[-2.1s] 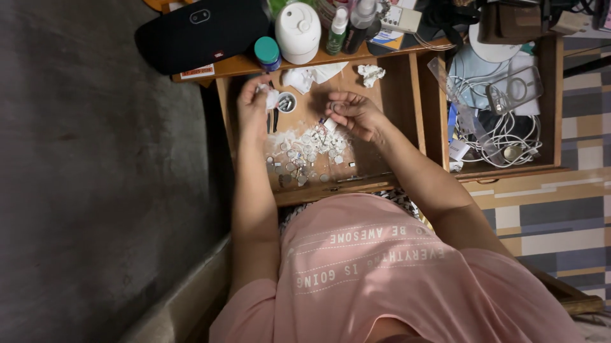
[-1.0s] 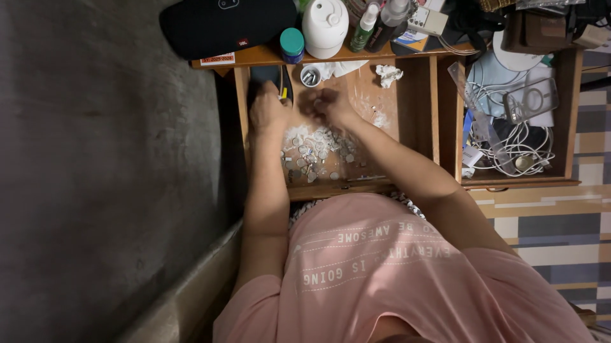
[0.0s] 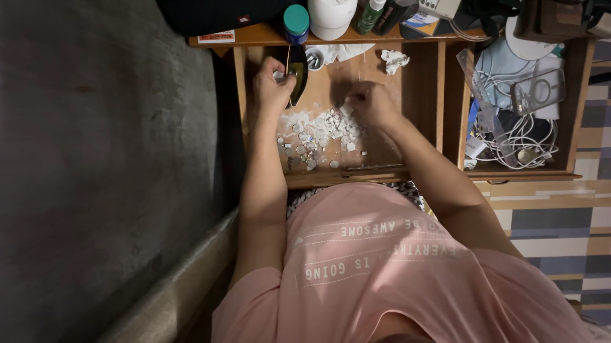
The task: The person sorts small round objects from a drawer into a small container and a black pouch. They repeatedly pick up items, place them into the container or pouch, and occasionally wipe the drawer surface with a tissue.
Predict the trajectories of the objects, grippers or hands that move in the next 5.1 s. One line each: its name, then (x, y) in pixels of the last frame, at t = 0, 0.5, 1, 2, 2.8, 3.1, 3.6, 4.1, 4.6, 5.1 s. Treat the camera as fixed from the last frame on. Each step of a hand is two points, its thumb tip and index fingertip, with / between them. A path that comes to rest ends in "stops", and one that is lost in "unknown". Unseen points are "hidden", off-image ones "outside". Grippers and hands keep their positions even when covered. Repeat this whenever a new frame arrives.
small white tissue: (279, 75) (282, 76) (284, 77) (289, 76) (351, 92) (347, 95) (350, 94) (332, 83) (333, 84) (342, 88)
left hand: (291, 76)/(281, 71) (296, 75)/(285, 71) (300, 75)/(287, 71) (305, 71)/(294, 71) (341, 99)/(354, 82) (341, 95)/(348, 88) (342, 95)/(350, 89) (340, 87)/(339, 79) (340, 88)/(340, 89) (344, 90)/(349, 94)
right hand: (346, 105)/(345, 101) (322, 122)/(310, 110) (322, 124)/(311, 112) (326, 119)/(326, 115) (348, 96)/(346, 82) (358, 83)/(353, 71) (361, 100)/(358, 91) (358, 133)/(358, 123) (355, 138)/(355, 130) (357, 122)/(358, 120)

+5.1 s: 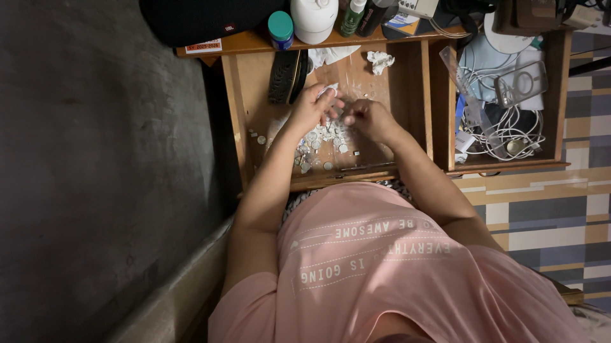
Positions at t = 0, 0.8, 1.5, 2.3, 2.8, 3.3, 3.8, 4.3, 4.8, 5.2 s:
small white tissue: (330, 90) (327, 87) (303, 72) (262, 64) (269, 67) (272, 66) (272, 66) hidden hidden hidden
left hand: (333, 92)/(338, 96) (337, 95)/(340, 92) (308, 78)/(316, 75) (266, 65)/(274, 67) (274, 63)/(280, 64) (277, 62)/(284, 65) (277, 63)/(284, 65) (281, 63)/(291, 68) stops
right hand: (347, 123)/(348, 121) (352, 96)/(348, 91) (344, 87)/(330, 92) (314, 79)/(307, 68) (347, 107)/(345, 104) (330, 131)/(311, 117) (350, 112)/(348, 104) (380, 75)/(379, 71) (339, 124)/(333, 118) (325, 134)/(317, 126)

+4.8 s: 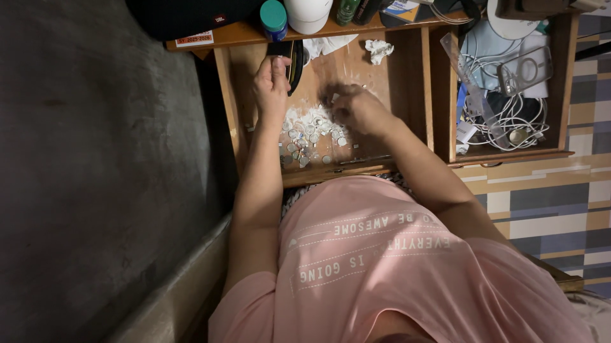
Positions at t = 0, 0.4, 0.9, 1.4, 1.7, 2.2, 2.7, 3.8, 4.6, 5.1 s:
left hand: (278, 58)/(289, 64) (278, 58)/(288, 64) (261, 53)/(275, 58) stops
right hand: (338, 120)/(331, 114) (323, 130)/(315, 123) (310, 126)/(294, 116) (324, 146)/(291, 129) (306, 133)/(290, 115) (314, 129)/(312, 129) (315, 136)/(313, 133) (298, 135)/(286, 135) (295, 131)/(299, 127) (296, 147)/(284, 140)

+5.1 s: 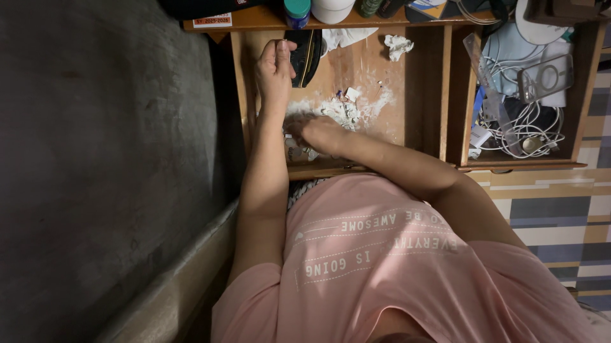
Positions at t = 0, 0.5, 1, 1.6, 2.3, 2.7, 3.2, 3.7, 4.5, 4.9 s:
small white tissue: hidden hidden hidden hidden (280, 56) (275, 55) (268, 55) stops
left hand: (283, 42)/(294, 49) (281, 43)/(293, 48) (281, 40)/(293, 47) (280, 42)/(292, 48) (271, 40)/(287, 47) (265, 40)/(281, 46) (257, 39)/(273, 44) (249, 38)/(269, 43) stops
right hand: (305, 141)/(292, 133) (306, 115)/(310, 122) (297, 145)/(288, 142) (301, 142)/(285, 133) (287, 142)/(274, 133) (297, 127)/(295, 124) (303, 154)/(294, 141) (314, 129)/(308, 122) (296, 126)/(294, 117) (281, 125)/(279, 123)

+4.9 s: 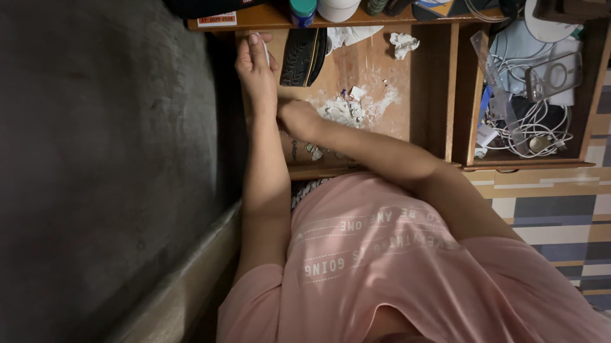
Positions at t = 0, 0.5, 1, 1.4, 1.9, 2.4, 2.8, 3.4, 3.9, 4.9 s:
small white tissue: (266, 52) (268, 53) (268, 56) (271, 56) (273, 56) (278, 56) stops
left hand: (252, 36)/(272, 42) (255, 39)/(273, 43) (256, 40)/(274, 43) (259, 40)/(276, 44) (262, 39)/(278, 44) (270, 38)/(285, 46) stops
right hand: (282, 124)/(279, 122) (279, 125)/(278, 126) (296, 134)/(292, 126) (303, 140)/(294, 129) (323, 142)/(315, 135) (322, 136)/(306, 128) (327, 139)/(315, 131) (311, 147)/(301, 141) (318, 145)/(315, 143) (325, 155)/(317, 161)

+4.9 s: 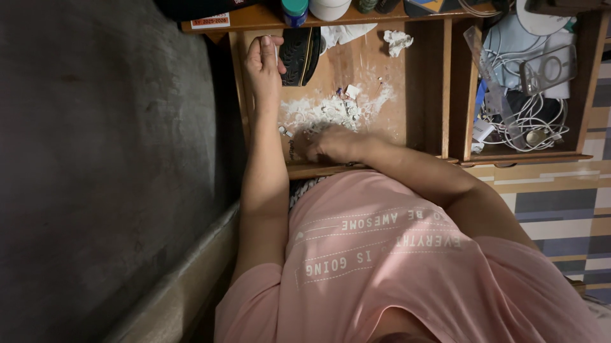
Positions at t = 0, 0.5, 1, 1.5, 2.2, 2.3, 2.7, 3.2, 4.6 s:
small white tissue: (277, 54) (276, 54) (277, 54) (301, 60) (348, 89) (348, 86) (354, 85) (353, 83) (352, 93)
left hand: (267, 37)/(282, 44) (266, 37)/(281, 44) (267, 36)/(283, 44) (290, 44)/(301, 49) (346, 78)/(349, 83) (343, 75)/(347, 80) (348, 85)/(352, 76) (346, 84)/(346, 78) (352, 84)/(358, 79)
right hand: (324, 152)/(316, 158) (319, 147)/(321, 144) (334, 154)/(327, 150) (340, 151)/(335, 151) (360, 87)/(361, 86) (362, 84)/(363, 83) (362, 79)/(367, 78) (363, 82)/(366, 81) (384, 67)/(359, 73)

